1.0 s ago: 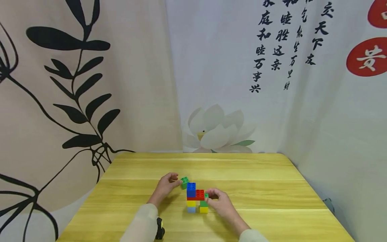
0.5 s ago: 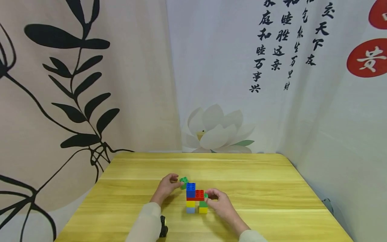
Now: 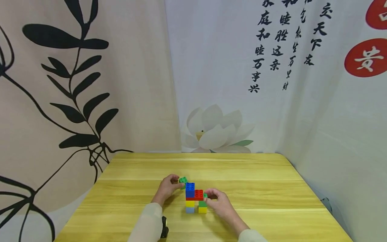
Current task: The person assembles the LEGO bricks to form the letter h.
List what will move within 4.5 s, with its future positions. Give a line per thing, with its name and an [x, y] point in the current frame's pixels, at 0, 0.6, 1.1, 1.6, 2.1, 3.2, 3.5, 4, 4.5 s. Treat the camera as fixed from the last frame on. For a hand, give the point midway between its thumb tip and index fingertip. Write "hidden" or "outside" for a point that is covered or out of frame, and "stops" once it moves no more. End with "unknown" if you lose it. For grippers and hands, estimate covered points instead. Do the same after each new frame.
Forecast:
green square LEGO brick: [183, 182] [183, 183] [182, 182] [179, 182] [179, 179] [180, 172] [183, 173] [187, 176] [189, 179]
left hand: [178, 181] [179, 181] [177, 182] [175, 181] [174, 177] [175, 170] [177, 171] [181, 174] [184, 178]

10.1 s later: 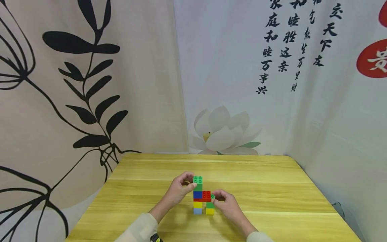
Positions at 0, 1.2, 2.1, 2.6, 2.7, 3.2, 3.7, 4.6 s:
green square LEGO brick: [198, 184] [197, 183] [198, 183] [198, 175] [198, 174] stops
multicolored LEGO brick assembly: [203, 200] [203, 200] [202, 200] [202, 196] [203, 195] stops

